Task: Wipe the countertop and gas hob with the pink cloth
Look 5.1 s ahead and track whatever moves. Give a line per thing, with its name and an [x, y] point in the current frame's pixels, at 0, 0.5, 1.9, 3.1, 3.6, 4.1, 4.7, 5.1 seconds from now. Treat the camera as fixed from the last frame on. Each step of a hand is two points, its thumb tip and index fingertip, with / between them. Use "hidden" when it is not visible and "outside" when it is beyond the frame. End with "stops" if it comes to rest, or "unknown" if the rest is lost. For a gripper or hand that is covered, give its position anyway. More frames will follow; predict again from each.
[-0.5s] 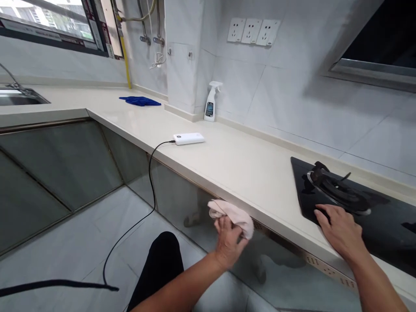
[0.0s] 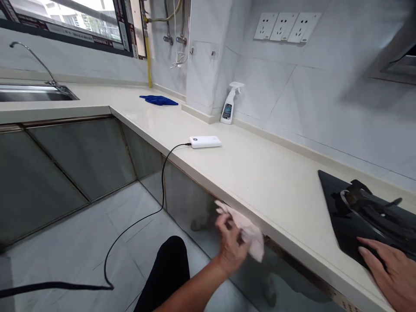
pink cloth: [242, 228] [192, 185] [233, 174] [272, 203] stops
white power bank: [205, 141] [205, 141] [205, 141] [211, 136] [215, 124] stops
black cable: [161, 208] [161, 208] [161, 208] [161, 208] [161, 208] [161, 208] [161, 208] [104, 246]
left hand: [244, 233]/[241, 221] [200, 188]/[193, 178] [266, 191]/[269, 187] [207, 140]/[203, 122] [220, 128]/[211, 118] [223, 244]/[224, 249] [141, 254]/[137, 260] [115, 223]/[116, 221]
right hand: [364, 247]/[355, 242] [362, 246]/[354, 241] [356, 240]/[344, 232] [351, 250]/[344, 239] unknown

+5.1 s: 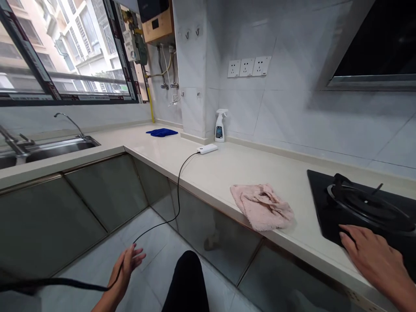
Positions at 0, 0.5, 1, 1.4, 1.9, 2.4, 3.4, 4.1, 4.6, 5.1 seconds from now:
pink cloth: [261, 206] [261, 206] [261, 206] [261, 206] [261, 206] [265, 216] hidden [208, 186] [299, 249] [267, 254]
black cable: [135, 243] [158, 136] [187, 166] [171, 173] stops
left hand: [135, 240]/[135, 240] [165, 130]/[167, 123] [188, 166]/[193, 163] [159, 167]/[161, 162] [229, 223]/[234, 220] [280, 230]/[273, 209] unknown

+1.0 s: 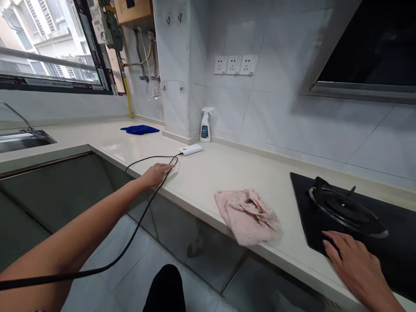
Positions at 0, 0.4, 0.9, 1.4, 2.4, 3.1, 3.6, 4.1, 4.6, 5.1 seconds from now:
pink cloth: [247, 216] [247, 216] [247, 216] [253, 229] hidden [190, 195] [288, 263] [254, 268] [223, 293] hidden
black cable: [168, 172] [147, 181] stops
left hand: [169, 173]/[175, 168] [131, 175]/[135, 169] [213, 244]/[219, 238] [268, 246]/[261, 220] unknown

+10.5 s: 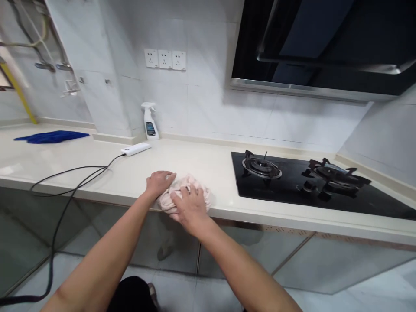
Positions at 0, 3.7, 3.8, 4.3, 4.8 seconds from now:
pink cloth: [185, 194] hidden hidden [412, 256] [260, 239]

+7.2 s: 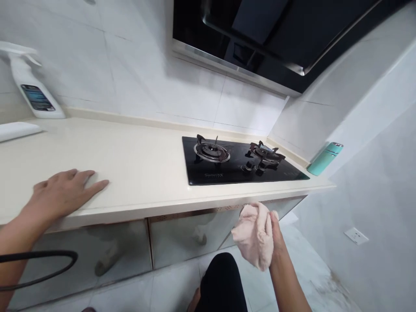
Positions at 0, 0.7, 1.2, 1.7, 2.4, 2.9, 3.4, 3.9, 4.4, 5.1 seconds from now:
pink cloth: [239, 210] [206, 186] [205, 178] [230, 181] [211, 185] [175, 163] [176, 146] [168, 187] [170, 171] [71, 164]
left hand: [105, 180]/[93, 175] [103, 183]/[93, 177] [102, 182]/[92, 176] [100, 184]/[92, 177] [102, 187]/[93, 178] [101, 191]/[95, 182] [106, 193]/[100, 187] [101, 191]/[96, 185] [103, 191]/[97, 185] [103, 186]/[86, 166]

